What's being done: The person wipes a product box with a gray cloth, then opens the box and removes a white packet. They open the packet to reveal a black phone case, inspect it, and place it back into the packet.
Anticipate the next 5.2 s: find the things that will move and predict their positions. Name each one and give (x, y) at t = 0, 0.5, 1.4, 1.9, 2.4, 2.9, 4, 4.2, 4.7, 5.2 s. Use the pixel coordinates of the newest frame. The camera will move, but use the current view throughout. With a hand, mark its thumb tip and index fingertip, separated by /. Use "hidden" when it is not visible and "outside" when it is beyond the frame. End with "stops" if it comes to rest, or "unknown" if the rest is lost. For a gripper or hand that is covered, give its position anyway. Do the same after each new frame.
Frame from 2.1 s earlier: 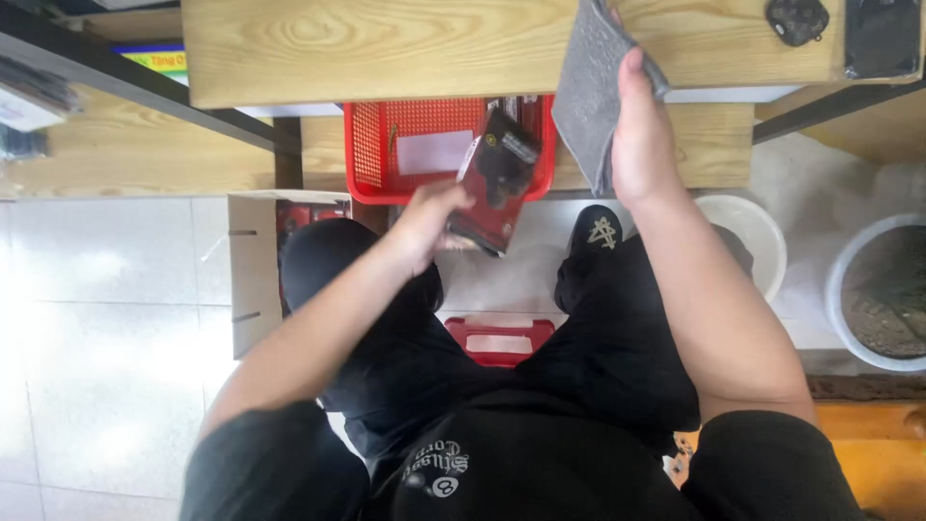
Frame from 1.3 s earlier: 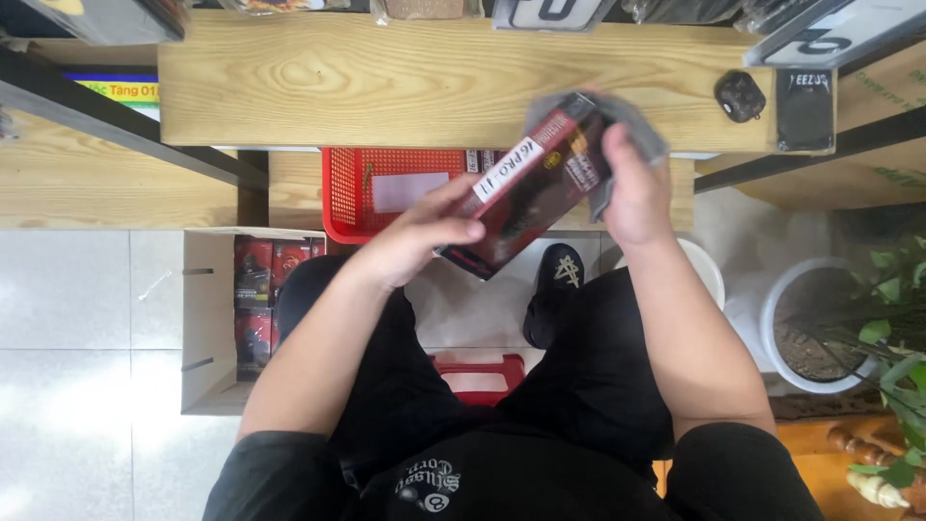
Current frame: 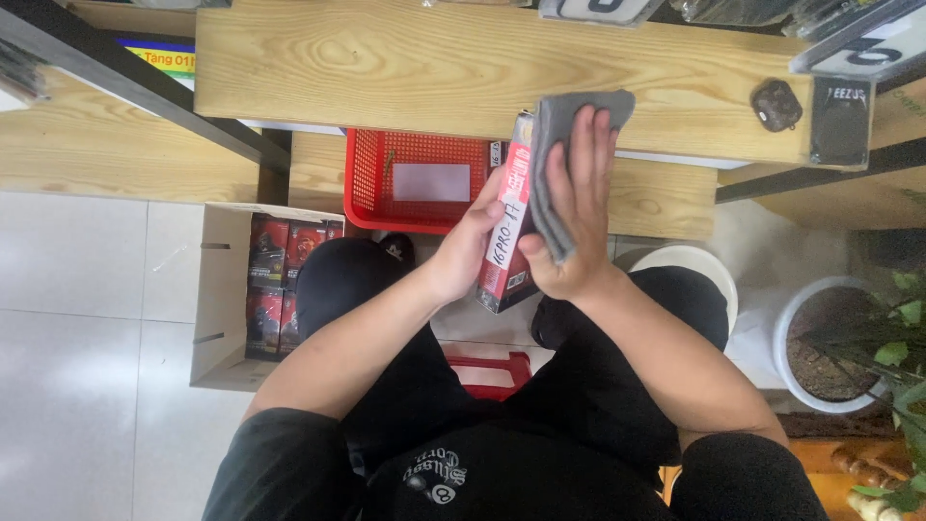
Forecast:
red and black screen protector box: (515, 214) (500, 176) (503, 186) (509, 228) (524, 229) (488, 230) (526, 249) (494, 208) (482, 194) (436, 164)
gray cloth: (567, 159) (555, 187) (579, 173) (543, 174) (586, 165) (516, 202) (585, 168) (584, 159) (544, 198) (505, 237)
left hand: (498, 197)/(530, 153) (459, 148)/(482, 112) (465, 153)/(487, 116) (506, 193)/(533, 154) (516, 206)/(522, 148) (485, 197)/(504, 119) (519, 218)/(554, 171) (440, 174)/(484, 109) (461, 161)/(458, 102) (398, 139)/(403, 106)
right hand: (525, 249)/(556, 143) (554, 254)/(558, 148) (600, 219)/(591, 127) (514, 246)/(525, 151) (643, 162)/(612, 105) (500, 282)/(499, 188) (635, 143)/(582, 93) (652, 160)/(600, 131) (539, 254)/(542, 161) (498, 295)/(503, 199)

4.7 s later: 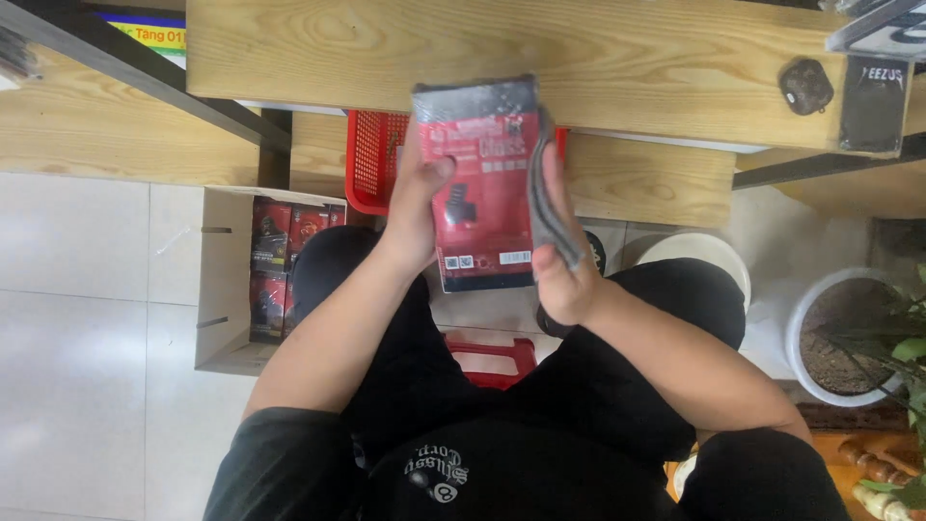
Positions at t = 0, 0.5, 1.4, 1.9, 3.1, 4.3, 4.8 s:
red and black screen protector box: (483, 185) (436, 152) (413, 136) (506, 214) (516, 227) (497, 212) (499, 213)
gray cloth: (550, 191) (507, 233) (495, 254) (563, 173) (548, 167) (504, 201) (497, 216)
left hand: (461, 151)/(459, 85) (394, 126)/(400, 89) (366, 110)/(399, 114) (493, 180)/(495, 131) (509, 197)/(538, 145) (481, 171)/(464, 114) (482, 181)/(460, 124)
right hand: (543, 251)/(548, 151) (499, 295)/(506, 193) (512, 302)/(495, 211) (555, 226)/(567, 118) (537, 227)/(535, 138) (510, 283)/(497, 180) (517, 279)/(495, 192)

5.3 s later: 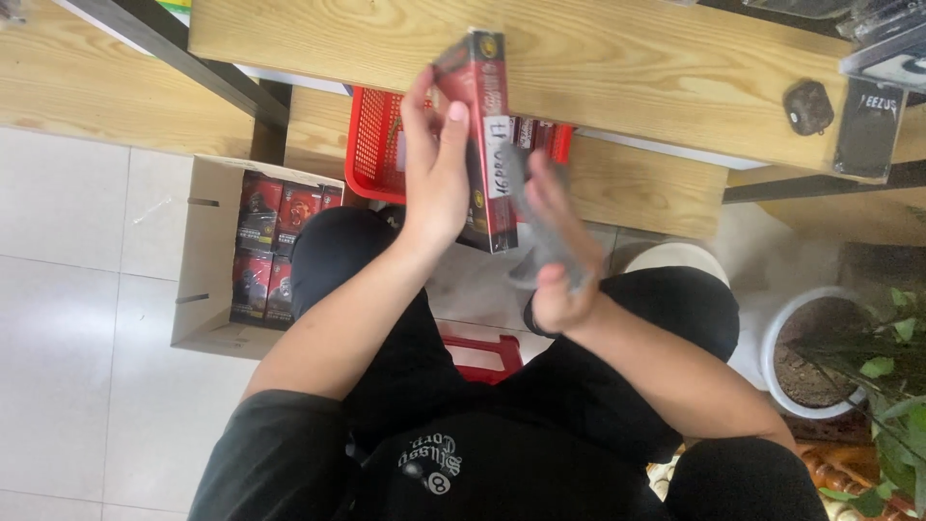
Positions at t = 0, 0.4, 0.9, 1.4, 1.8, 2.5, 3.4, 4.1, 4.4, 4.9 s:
red and black screen protector box: (480, 142) (498, 156) (504, 167) (426, 109) (479, 134) (561, 192) (514, 209) (545, 234) (476, 149) (521, 221)
gray cloth: (537, 224) (517, 214) (534, 186) (474, 260) (506, 211) (646, 126) (557, 181) (611, 148) (527, 228) (552, 184)
left hand: (457, 111)/(432, 73) (496, 147)/(441, 82) (511, 153)/(463, 92) (397, 90)/(366, 43) (471, 124)/(425, 72) (549, 192)/(543, 119) (515, 136)/(547, 104) (543, 187)/(571, 152) (420, 97)/(481, 92) (519, 176)/(551, 118)
right hand: (557, 274)/(530, 190) (501, 269)/(524, 180) (513, 251)/(538, 155) (470, 324)/(457, 246) (500, 269)/(497, 185) (687, 125)/(671, 84) (502, 259)/(525, 168) (652, 160)/(632, 75) (536, 302)/(508, 213) (540, 239)/(555, 152)

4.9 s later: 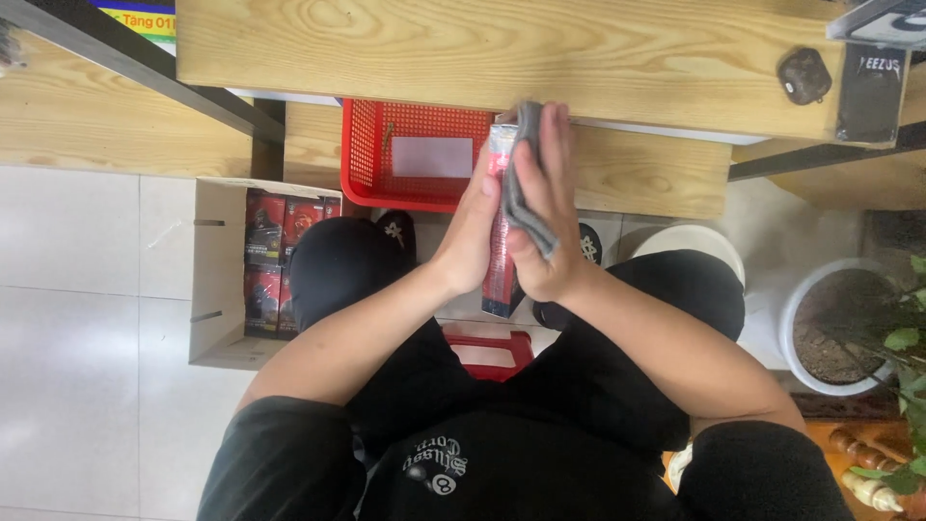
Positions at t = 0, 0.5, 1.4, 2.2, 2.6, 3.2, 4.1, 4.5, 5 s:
red and black screen protector box: (501, 220) (526, 232) (499, 234) (481, 209) (502, 220) (459, 157) (508, 203) (425, 130) (518, 215)
gray cloth: (525, 181) (584, 146) (528, 158) (495, 197) (545, 179) (470, 240) (600, 135) (490, 215) (583, 136)
left hand: (491, 176)/(524, 114) (529, 189)/(530, 118) (486, 146)/(498, 124) (452, 137)/(438, 100) (534, 191)/(473, 103) (389, 112)/(453, 59) (492, 109)/(507, 158) (345, 98)/(405, 50) (482, 155)/(524, 203)
right hand: (519, 237)/(524, 149) (643, 125)/(592, 77) (548, 208)/(536, 127) (495, 260)/(486, 173) (543, 236)/(544, 146) (442, 317)/(422, 248) (663, 131)/(638, 102) (483, 271)/(477, 186) (606, 174)/(583, 85)

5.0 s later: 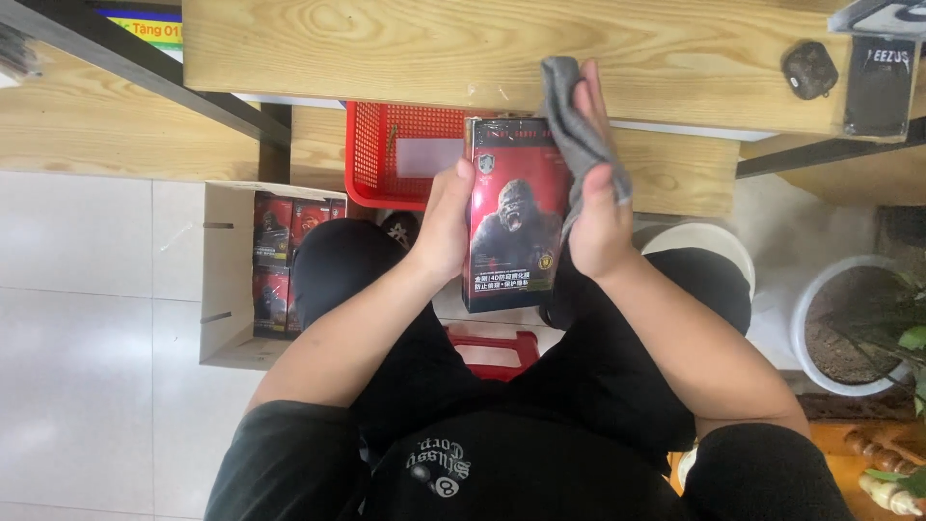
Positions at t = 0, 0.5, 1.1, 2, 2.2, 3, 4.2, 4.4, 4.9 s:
red and black screen protector box: (514, 213) (461, 114) (478, 138) (518, 76) (515, 77) (483, 97) (536, 123) (539, 119) (555, 107)
gray cloth: (579, 133) (581, 167) (610, 143) (691, 90) (674, 85) (625, 136) (685, 69) (655, 83) (676, 85)
left hand: (477, 154)/(520, 200) (469, 129)/(460, 100) (501, 178)/(502, 146) (557, 101)/(529, 96) (570, 107)/(503, 126) (512, 142)/(522, 127) (562, 157)/(536, 109) (547, 166)/(535, 114) (542, 155)/(559, 55)
right hand: (602, 171)/(578, 83) (653, 133)/(578, 90) (618, 199)/(594, 162) (783, 70)/(699, 15) (737, 73)/(668, 26) (649, 130)/(602, 114) (768, 50)/outside (749, 41)/(676, 4) (743, 83)/(658, 23)

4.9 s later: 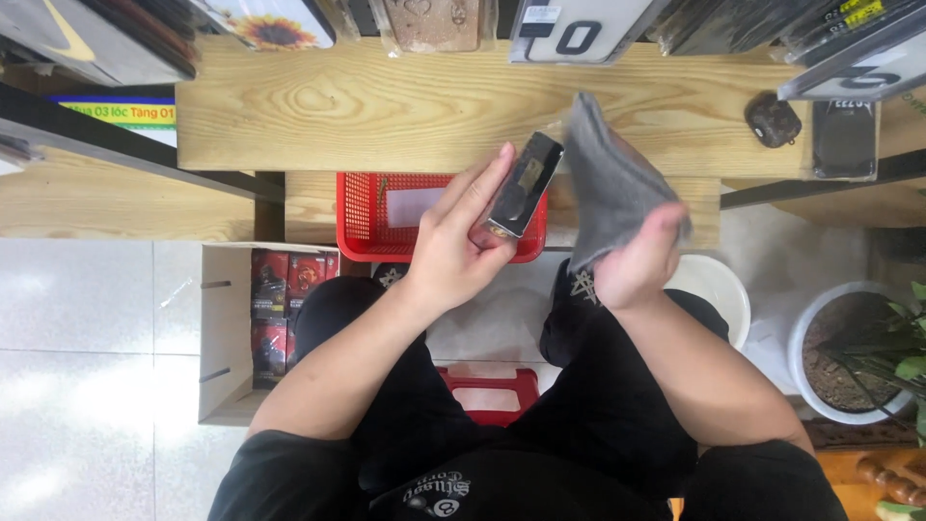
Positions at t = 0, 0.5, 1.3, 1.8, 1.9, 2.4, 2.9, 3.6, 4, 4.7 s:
red and black screen protector box: (514, 191) (508, 190) (481, 211) (492, 217) (486, 218) (515, 209) (504, 227) (480, 244) (494, 191) (495, 201)
gray cloth: (613, 185) (607, 181) (532, 184) (537, 201) (524, 220) (578, 188) (531, 187) (512, 229) (579, 179) (555, 220)
left hand: (508, 230)/(511, 151) (497, 230)/(504, 145) (495, 212)/(506, 160) (498, 232)/(505, 159) (494, 225)/(505, 154) (504, 227)/(509, 163) (503, 236)/(518, 181) (526, 240)/(520, 185) (485, 233)/(492, 144) (505, 239)/(497, 148)
right hand: (670, 189)/(593, 129) (666, 198)/(641, 153) (544, 254)/(524, 168) (553, 279)/(513, 188) (538, 317)/(494, 230) (638, 167)/(542, 145) (561, 268)/(513, 179) (521, 334)/(486, 248) (598, 153)/(566, 127) (630, 230)/(550, 163)

